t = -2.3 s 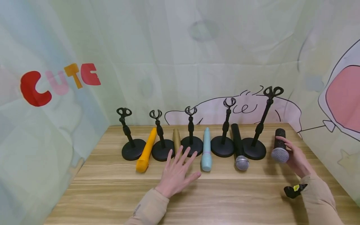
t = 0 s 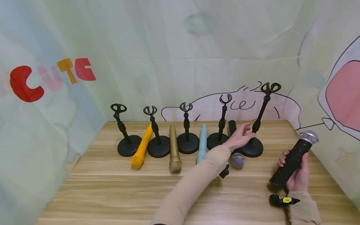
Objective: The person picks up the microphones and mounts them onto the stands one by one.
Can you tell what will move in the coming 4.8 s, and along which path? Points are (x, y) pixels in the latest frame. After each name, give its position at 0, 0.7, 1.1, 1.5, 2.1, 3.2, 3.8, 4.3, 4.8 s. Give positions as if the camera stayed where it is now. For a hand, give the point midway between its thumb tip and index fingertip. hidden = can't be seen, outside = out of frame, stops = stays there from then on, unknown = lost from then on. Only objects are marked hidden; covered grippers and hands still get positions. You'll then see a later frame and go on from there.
large black microphone with silver head: (294, 160) (295, 161) (296, 162) (297, 163) (298, 163) (296, 163) (295, 163) (296, 163) (296, 150)
black microphone stand: (256, 126) (257, 126) (261, 130) (263, 135) (266, 148) (234, 165) (217, 161) stops
left hand: (246, 128) (251, 127) (255, 130) (257, 135) (259, 149) (228, 169) (211, 164) (213, 161) (213, 159)

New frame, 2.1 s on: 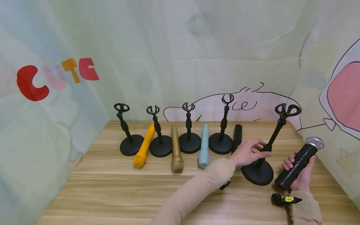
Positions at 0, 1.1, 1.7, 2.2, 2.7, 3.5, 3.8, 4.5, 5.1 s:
large black microphone with silver head: (299, 163) (298, 163) (297, 164) (298, 163) (298, 150) (260, 101) (257, 103) (238, 109) (244, 109)
black microphone stand: (268, 148) (236, 165) (219, 161) stops
left hand: (261, 149) (230, 168) (214, 163) (215, 160) (215, 158) (215, 159) stops
right hand: (297, 152) (295, 153) (294, 153) (293, 152) (291, 144) (238, 101) (234, 102) (219, 106) (213, 106)

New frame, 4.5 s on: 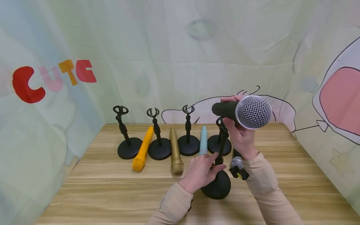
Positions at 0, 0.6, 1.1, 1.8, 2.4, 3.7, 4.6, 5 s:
large black microphone with silver head: (241, 111) (245, 111) (243, 113) (241, 114) (239, 113) (240, 120) (236, 124) (239, 120)
left hand: (214, 163) (214, 163) (219, 158) (215, 120) (214, 120) (212, 120) (218, 151) (219, 152)
right hand: (221, 108) (215, 108) (215, 109) (214, 108) (213, 108) (213, 109) (208, 113) (208, 114)

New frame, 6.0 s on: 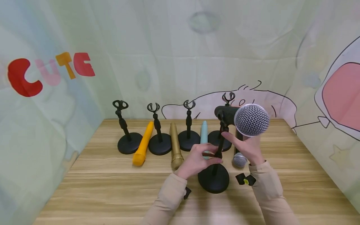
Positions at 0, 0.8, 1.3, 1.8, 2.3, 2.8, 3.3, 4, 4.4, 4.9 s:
large black microphone with silver head: (240, 117) (241, 114) (239, 114) (238, 114) (239, 115) (229, 140) stops
left hand: (215, 156) (214, 155) (214, 164) (214, 165) (213, 166) stops
right hand: (224, 121) (217, 138) (210, 153) stops

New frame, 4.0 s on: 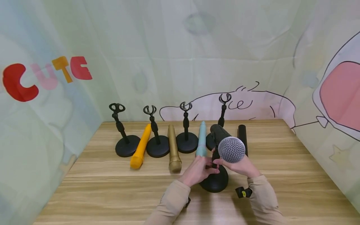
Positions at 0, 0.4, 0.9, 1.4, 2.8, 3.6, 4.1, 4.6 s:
large black microphone with silver head: (226, 141) (226, 141) (226, 141) (226, 140) (226, 141) (234, 148) (258, 154) (279, 157)
black microphone stand: (216, 161) (216, 161) (215, 161) (215, 161) (215, 161) (222, 164) (239, 167) (256, 169)
left hand: (211, 169) (210, 170) (210, 170) (209, 170) (210, 170) (205, 166) (203, 172) (203, 173)
right hand: (207, 156) (207, 154) (206, 155) (206, 155) (206, 155) (211, 162) (228, 167) (247, 169)

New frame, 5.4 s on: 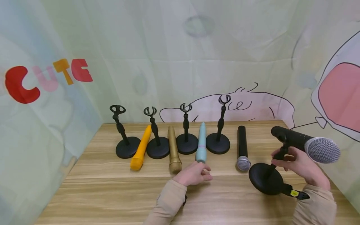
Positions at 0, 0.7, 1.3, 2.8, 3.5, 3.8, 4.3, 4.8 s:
large black microphone with silver head: (304, 143) (293, 120) (289, 109) (287, 106) stops
black microphone stand: (276, 161) (272, 141) (269, 132) (268, 129) stops
slim black microphone with silver head: (242, 149) (242, 149) (242, 149) (242, 149) (243, 147) (244, 145) (245, 143) (253, 146)
left hand: (204, 174) (205, 176) (205, 176) (206, 176) (205, 176) (206, 176) (210, 173) (210, 150)
right hand: (264, 156) (263, 137) (261, 128) (238, 140) (232, 140) (235, 136) (236, 142) (240, 142)

